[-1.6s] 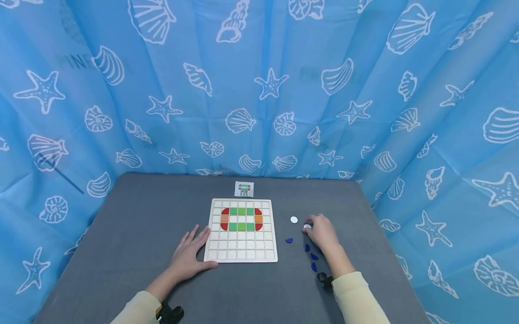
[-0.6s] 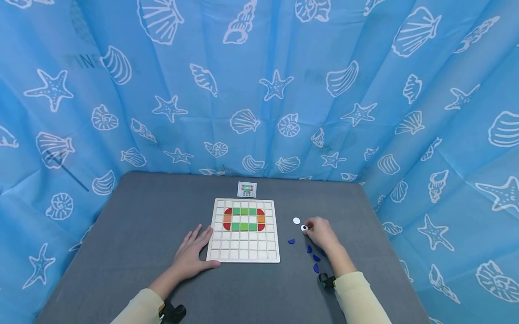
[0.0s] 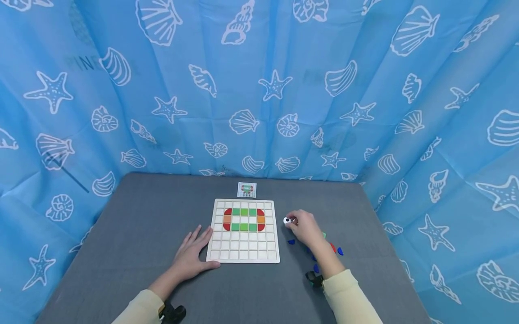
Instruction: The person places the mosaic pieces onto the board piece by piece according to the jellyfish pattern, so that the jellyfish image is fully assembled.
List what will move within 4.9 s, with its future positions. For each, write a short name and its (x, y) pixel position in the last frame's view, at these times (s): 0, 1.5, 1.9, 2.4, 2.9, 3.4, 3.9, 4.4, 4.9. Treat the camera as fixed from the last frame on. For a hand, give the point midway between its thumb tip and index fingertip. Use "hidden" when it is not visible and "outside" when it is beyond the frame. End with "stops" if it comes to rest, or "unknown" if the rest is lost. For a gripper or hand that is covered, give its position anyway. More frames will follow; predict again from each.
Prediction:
white round eye piece: (287, 221) (252, 219) stops
white round eye piece: (297, 221) (297, 221) (297, 221) (297, 220) (297, 219) (298, 221) (290, 219) (276, 214) (253, 213)
right hand: (291, 222) (257, 219) (270, 216) (294, 219) (300, 221) (302, 222) (294, 221) (279, 215) (256, 215)

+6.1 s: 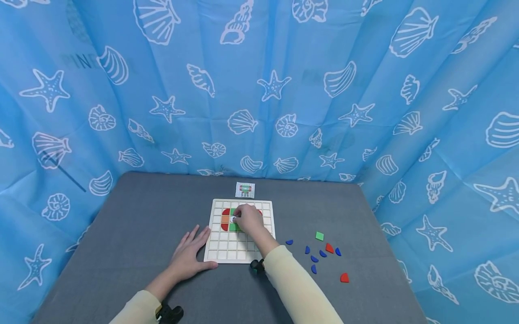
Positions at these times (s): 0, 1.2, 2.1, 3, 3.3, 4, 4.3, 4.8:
green square piece: (319, 236) (319, 236) (320, 233) (310, 232) (299, 226) (262, 229) (251, 229) (242, 235)
right hand: (238, 218) (275, 222) (316, 230) (316, 233) (304, 226) (268, 230) (255, 231) (247, 236)

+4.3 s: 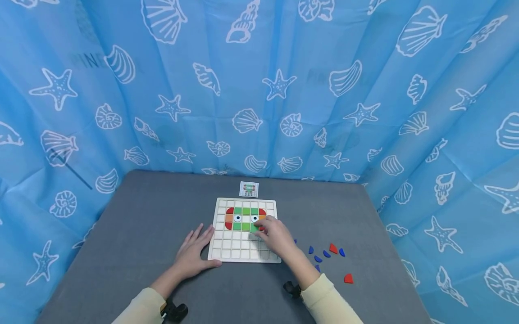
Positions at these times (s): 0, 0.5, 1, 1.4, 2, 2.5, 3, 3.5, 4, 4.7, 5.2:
green square piece: (255, 229) (246, 234) stops
red quarter-circle piece: (333, 248) (333, 248) (333, 248) (333, 248) hidden hidden (332, 248) (326, 241) (289, 238) (261, 233) (254, 235)
right hand: (259, 230) (250, 236) (252, 235) (269, 232) (304, 234) (328, 241) (337, 250) (331, 243) (293, 240) (264, 235) (258, 237)

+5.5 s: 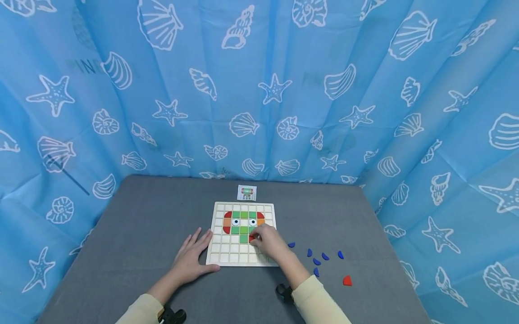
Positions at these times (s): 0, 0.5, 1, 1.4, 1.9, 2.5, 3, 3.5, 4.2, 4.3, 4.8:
red quarter-circle piece: (347, 281) (347, 281) (347, 281) (347, 281) (347, 281) (346, 282) (337, 267) (315, 250) (279, 238) (272, 237) (247, 233)
right hand: (256, 240) (268, 238) (293, 238) (309, 242) (335, 254) (349, 283) (339, 270) (318, 252) (282, 240) (276, 240) (251, 236)

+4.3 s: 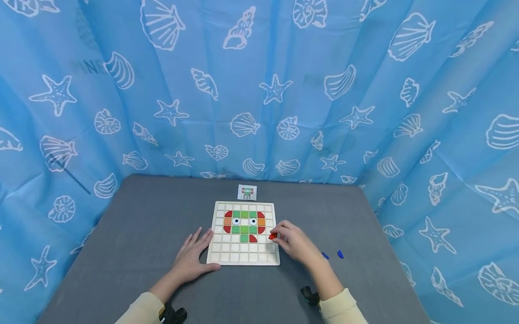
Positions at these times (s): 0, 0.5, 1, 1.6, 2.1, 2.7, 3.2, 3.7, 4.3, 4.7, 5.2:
red quarter-circle piece: (272, 236) (247, 232) (236, 238) stops
right hand: (276, 239) (251, 235) (240, 240) (238, 242) (256, 238) (290, 244) (327, 245) (342, 253) stops

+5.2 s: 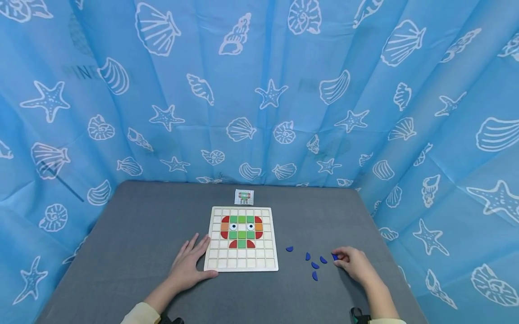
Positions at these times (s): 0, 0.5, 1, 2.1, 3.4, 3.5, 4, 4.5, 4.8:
blue semicircle piece: (335, 257) (326, 248) (296, 241) (253, 252) stops
right hand: (339, 260) (329, 249) (299, 243) (255, 255) (289, 251) (294, 251) (318, 253) (326, 257) (329, 258)

